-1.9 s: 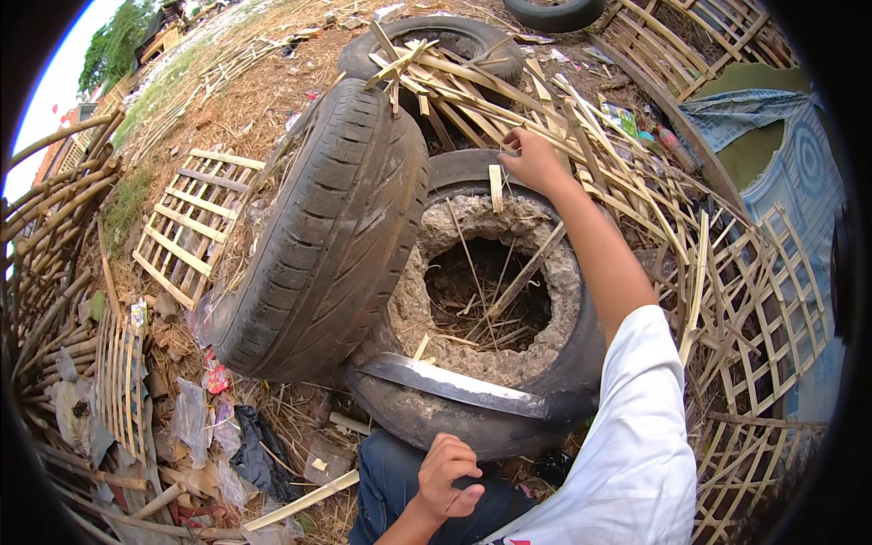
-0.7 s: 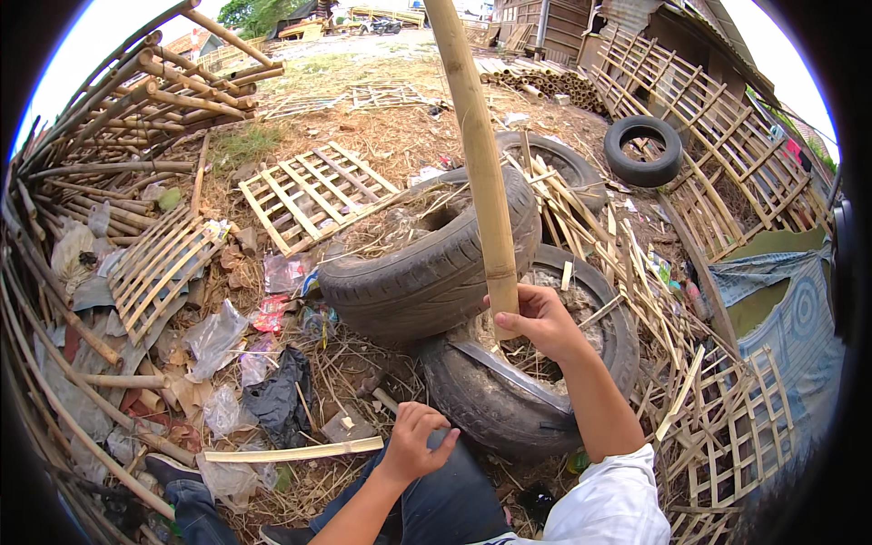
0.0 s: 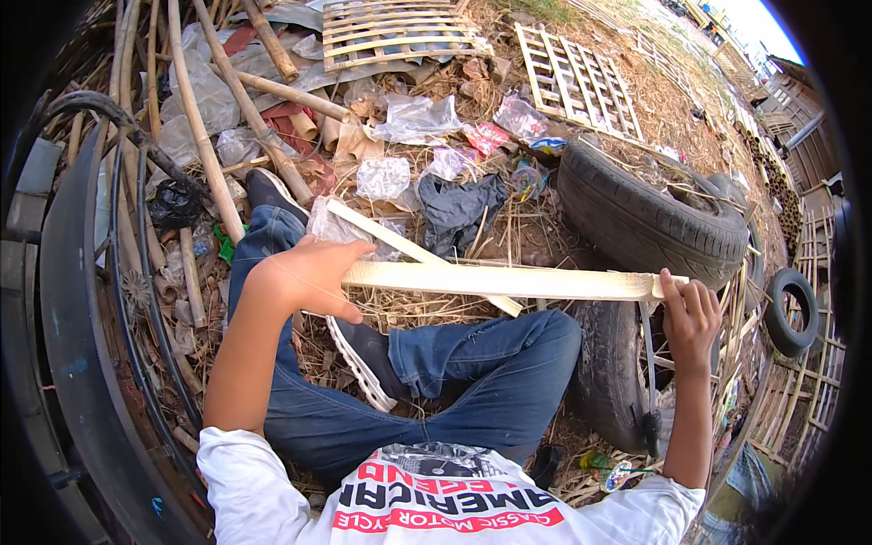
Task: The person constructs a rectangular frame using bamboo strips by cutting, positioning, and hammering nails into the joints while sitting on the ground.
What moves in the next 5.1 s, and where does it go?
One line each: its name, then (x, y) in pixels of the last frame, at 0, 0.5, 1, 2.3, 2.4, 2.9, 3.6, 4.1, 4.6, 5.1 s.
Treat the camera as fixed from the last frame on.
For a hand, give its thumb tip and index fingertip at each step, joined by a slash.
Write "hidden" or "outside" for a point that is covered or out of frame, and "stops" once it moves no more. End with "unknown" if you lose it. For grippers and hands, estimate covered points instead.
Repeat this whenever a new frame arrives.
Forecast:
wide split bamboo strip: (507, 282) (562, 313) (566, 282) (522, 244) (507, 239) (516, 261) (531, 257) (556, 285) (566, 283) (571, 286)
machete with black wrapped handle: (650, 371) (650, 371) (650, 371) (650, 371) (650, 371) (652, 372) (583, 333) (531, 261) (480, 331) (586, 234)
left hand: (356, 314)/(369, 239) (426, 359)/(422, 334) (469, 350)/(447, 336) (478, 370)/(456, 359) (464, 362)/(454, 360) (489, 381)/(478, 378) (487, 393)/(474, 376) (480, 418)/(468, 401) (489, 421)/(487, 402) (483, 427)/(476, 405)
right hand: (676, 293)/(668, 273) (716, 277)/(714, 251) (664, 283)/(692, 260) (569, 317)/(571, 303) (664, 301)/(667, 290) (655, 436)/(678, 409) (610, 425)/(622, 413) (624, 320)/(632, 306) (580, 364)/(585, 348) (665, 297)/(673, 285)

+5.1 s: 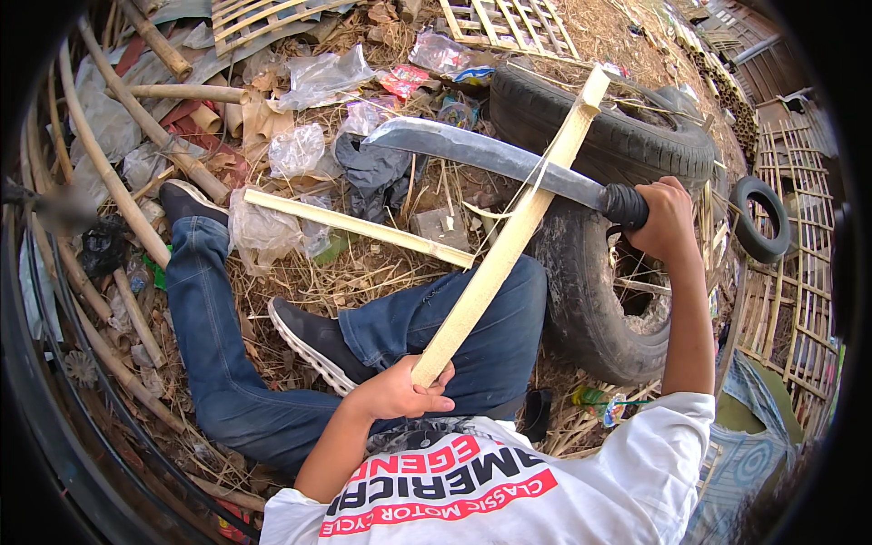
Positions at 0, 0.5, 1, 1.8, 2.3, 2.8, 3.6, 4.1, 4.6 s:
wide split bamboo strip: (518, 229) (506, 221) (510, 227) (470, 184) (435, 170) (441, 192) (440, 224) (449, 223) (453, 238)
machete with black wrapped handle: (525, 166) (535, 129) (555, 117) (612, 79) (433, 185) (450, 148) (375, 226) (397, 314) (482, 174)
left hand: (453, 406)/(440, 384) (441, 400)/(427, 382) (434, 402)/(425, 383) (442, 376)/(431, 356) (415, 371)/(427, 367) (420, 390)/(422, 383) (426, 358)/(421, 353) (449, 388)/(427, 369) (438, 406)/(415, 386)
right hand: (630, 224)/(637, 211) (630, 211)/(641, 196) (643, 207)/(652, 195) (666, 194)/(682, 192) (484, 316)/(488, 301) (432, 297)/(437, 288) (471, 318)/(472, 302) (523, 302)/(518, 282) (598, 235)/(602, 221)

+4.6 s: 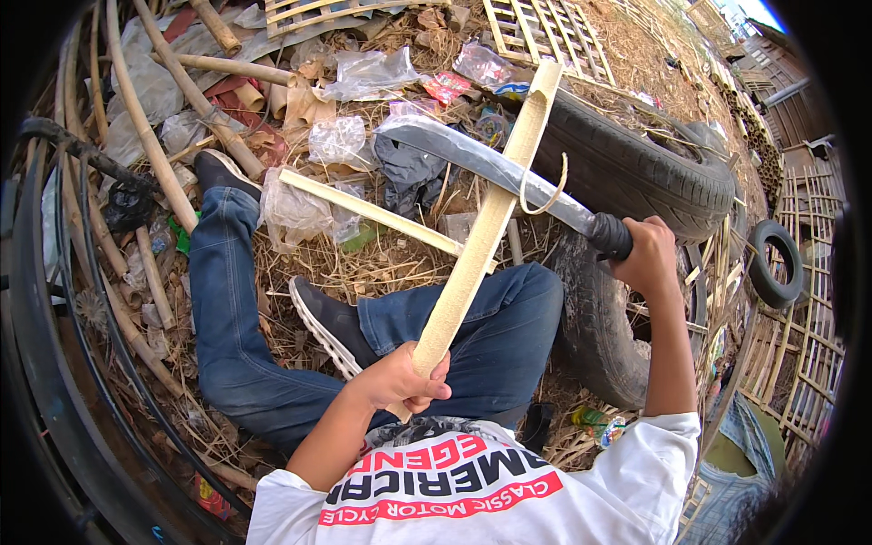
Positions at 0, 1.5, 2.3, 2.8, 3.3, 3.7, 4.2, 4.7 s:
wide split bamboo strip: (485, 237) (507, 236) (502, 242) (525, 263) (519, 268) (485, 243) (306, 198) (341, 242)
machete with black wrapped handle: (518, 181) (455, 291) (540, 176) (487, 259) (536, 185) (480, 238) (512, 202) (565, 212)
left hand: (449, 398)/(429, 376) (456, 389)/(445, 369) (465, 400)/(450, 374) (459, 413)/(448, 387) (449, 412)/(439, 388) (459, 379)/(446, 365) (414, 277)/(422, 286) (448, 337)/(442, 305)
right hand: (620, 253)/(625, 240) (567, 305)/(569, 289) (637, 239)/(640, 222) (599, 255)/(601, 238) (627, 241)/(634, 230) (580, 271)/(587, 259) (456, 337)/(464, 334) (497, 319)/(506, 306)

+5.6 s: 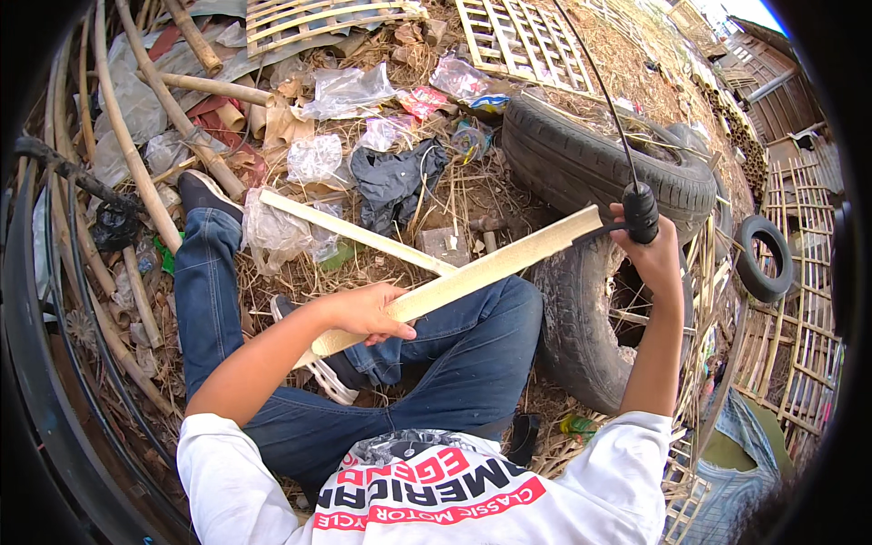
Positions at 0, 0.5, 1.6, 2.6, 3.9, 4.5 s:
wide split bamboo strip: (456, 283) (449, 252) (430, 251) (469, 309) (465, 276) (436, 305)
machete with black wrapped handle: (617, 123) (389, 276) (540, 163) (510, 195) (407, 267) (639, 157)
left hand: (412, 339)/(413, 325) (406, 344)/(400, 355) (417, 327)/(417, 339) (456, 384)/(429, 374) (428, 393)/(403, 374) (398, 418)/(382, 395)
right hand: (617, 234)/(622, 220) (515, 312)/(517, 288) (533, 303)/(544, 295) (605, 270)/(611, 253) (501, 346)/(511, 327) (642, 251)/(649, 249)

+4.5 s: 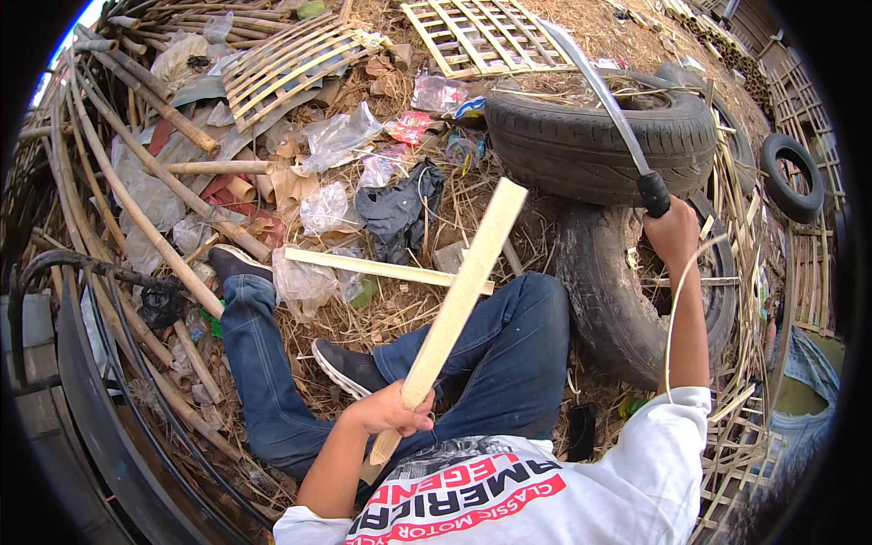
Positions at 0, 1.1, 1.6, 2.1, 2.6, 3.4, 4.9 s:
wide split bamboo strip: (450, 320) (266, 280) (381, 276) (387, 274) (386, 279) (406, 304) (392, 317)
machete with black wrapped handle: (617, 116) (402, 246) (354, 333) (378, 308) (585, 63) (552, 123) (586, 188)
left hand: (431, 431)/(414, 412) (295, 338)/(328, 324) (407, 391)/(409, 348) (412, 377)/(409, 347) (367, 372)/(385, 358) (361, 414)/(373, 404) (369, 348)/(339, 288)
right hand: (650, 213)/(658, 208) (450, 381)/(458, 372) (478, 319)/(471, 295) (502, 253)/(487, 229) (612, 166)/(623, 168) (587, 239)/(596, 229) (532, 316)/(544, 301)

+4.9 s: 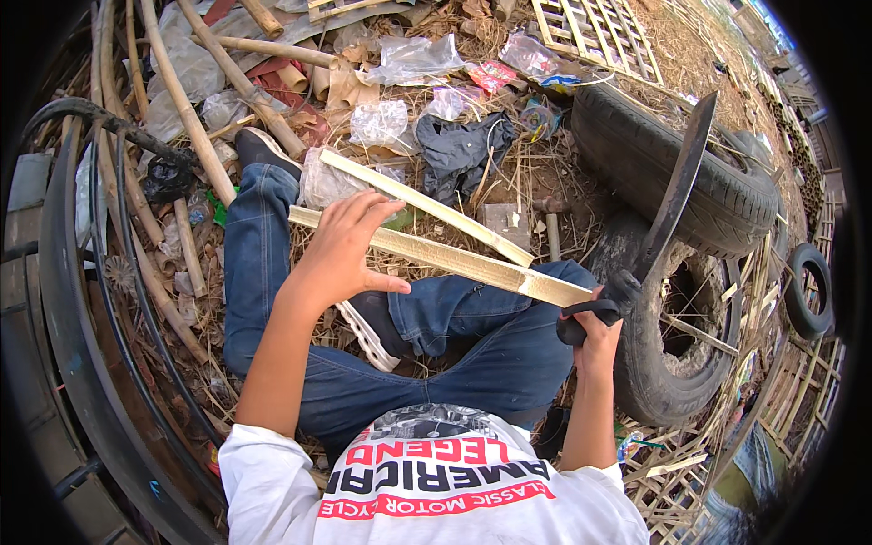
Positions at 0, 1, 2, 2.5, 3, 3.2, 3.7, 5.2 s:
wide split bamboo strip: (443, 258) (405, 254) (428, 117) (471, 104) (481, 112) (466, 128) (462, 150) (444, 162)
machete with black wrapped handle: (670, 211) (662, 221) (490, 230) (495, 218) (502, 213) (494, 186) (488, 207) (488, 214)
left hand: (407, 283)/(397, 208) (367, 360)/(389, 265) (470, 156)/(469, 150) (537, 174)/(510, 157) (538, 138)/(496, 143) (519, 149)/(491, 148) (498, 167)/(486, 167) (473, 142)/(464, 156)
right hand: (576, 308)/(591, 298) (575, 280)/(584, 268) (468, 297)/(480, 296) (473, 289)/(484, 286) (487, 283)/(495, 275) (477, 274)/(488, 262) (483, 291)/(491, 284) (480, 286)/(486, 285)

